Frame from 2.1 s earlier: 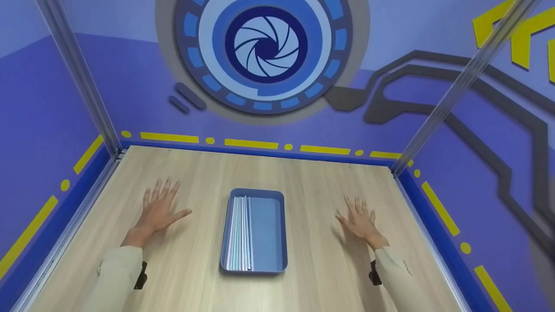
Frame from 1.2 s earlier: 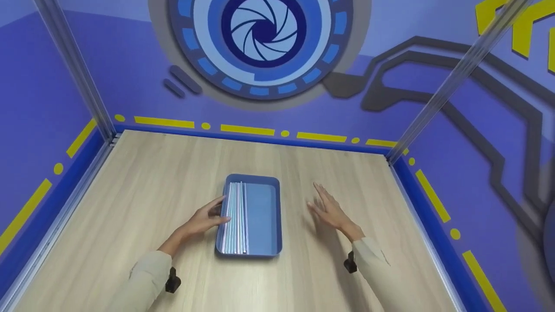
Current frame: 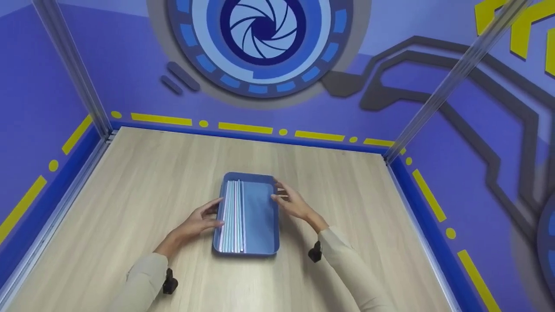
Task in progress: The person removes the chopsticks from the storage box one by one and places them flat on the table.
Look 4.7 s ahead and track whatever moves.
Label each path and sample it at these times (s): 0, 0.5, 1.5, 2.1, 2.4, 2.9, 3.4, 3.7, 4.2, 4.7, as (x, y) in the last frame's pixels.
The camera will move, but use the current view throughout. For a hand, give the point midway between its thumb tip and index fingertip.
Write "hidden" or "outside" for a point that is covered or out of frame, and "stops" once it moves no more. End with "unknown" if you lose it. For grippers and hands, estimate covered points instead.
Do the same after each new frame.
pale pink chopstick: (242, 216) (242, 216) (246, 215) (250, 214) (249, 213) (252, 210) (268, 209) (278, 205) (288, 207) (285, 213)
right hand: (277, 190) (255, 204) (248, 210) (250, 210) (249, 209) (254, 205) (268, 201) (279, 199) (292, 202) (289, 207)

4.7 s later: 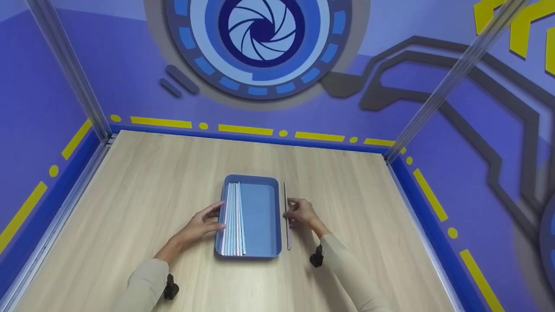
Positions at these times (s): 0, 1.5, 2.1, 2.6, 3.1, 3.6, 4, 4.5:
pale blue chopstick: (242, 218) (242, 218) (242, 218) (242, 218) (242, 218) (251, 218) (253, 216) (254, 212)
right hand: (290, 209) (295, 201) (270, 197) (246, 208) (244, 208) (252, 213) (252, 209) (254, 204)

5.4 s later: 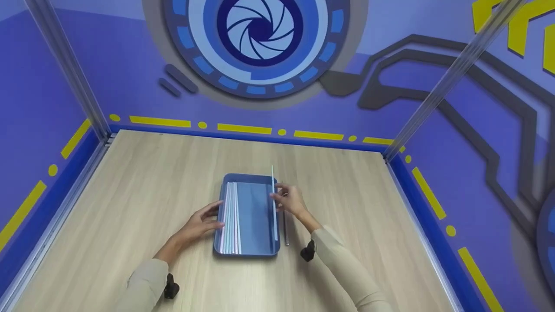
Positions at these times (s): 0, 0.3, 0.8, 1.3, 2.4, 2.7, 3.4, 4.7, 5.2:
pale blue chopstick: (274, 203) (286, 203) (295, 207) (295, 213) stops
pale green chopstick: (238, 217) (238, 217) (238, 217) (238, 217) (238, 217) (238, 217) (238, 217) (239, 218) (250, 219)
right hand: (275, 194) (288, 194) (297, 199) (297, 204) (297, 206) (299, 205) (283, 197) (243, 208) (250, 210)

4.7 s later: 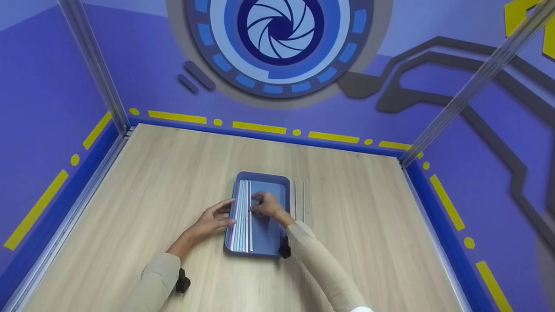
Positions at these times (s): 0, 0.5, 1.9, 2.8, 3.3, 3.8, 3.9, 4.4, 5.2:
pale green chopstick: (250, 216) (261, 218) (272, 210) (296, 206) (309, 212) (311, 217) stops
right hand: (254, 207) (261, 209) (273, 199) (297, 194) (312, 201) (314, 206) (313, 206) (315, 205) (304, 191)

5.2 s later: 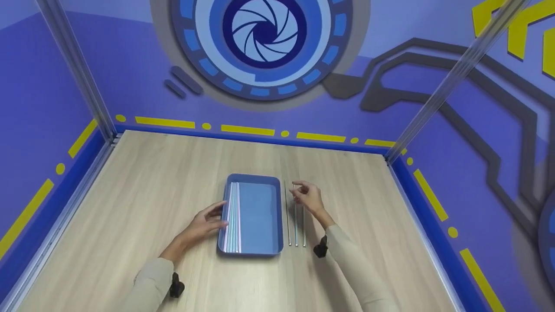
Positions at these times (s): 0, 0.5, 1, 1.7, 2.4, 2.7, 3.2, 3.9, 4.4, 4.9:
pink chopstick: (239, 217) (239, 217) (239, 217) (243, 217) (255, 222) (255, 220) (259, 217) (264, 214) (266, 211) (274, 206)
right hand: (295, 190) (260, 195) (245, 204) (245, 206) (250, 211) (250, 210) (258, 205) (264, 203) (265, 199) (275, 194)

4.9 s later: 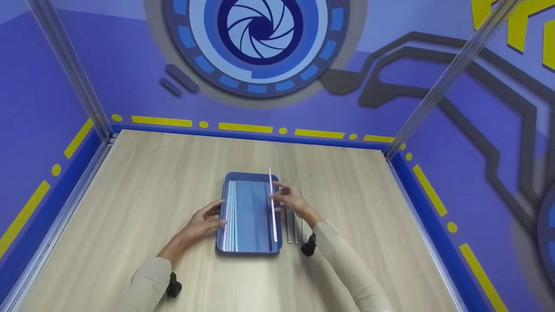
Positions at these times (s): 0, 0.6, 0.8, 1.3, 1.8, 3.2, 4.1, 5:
pink chopstick: (272, 205) (294, 200) (301, 201) (312, 204) (313, 212) stops
right hand: (274, 192) (297, 189) (304, 190) (316, 193) (314, 203) (309, 196) (251, 204) (240, 203)

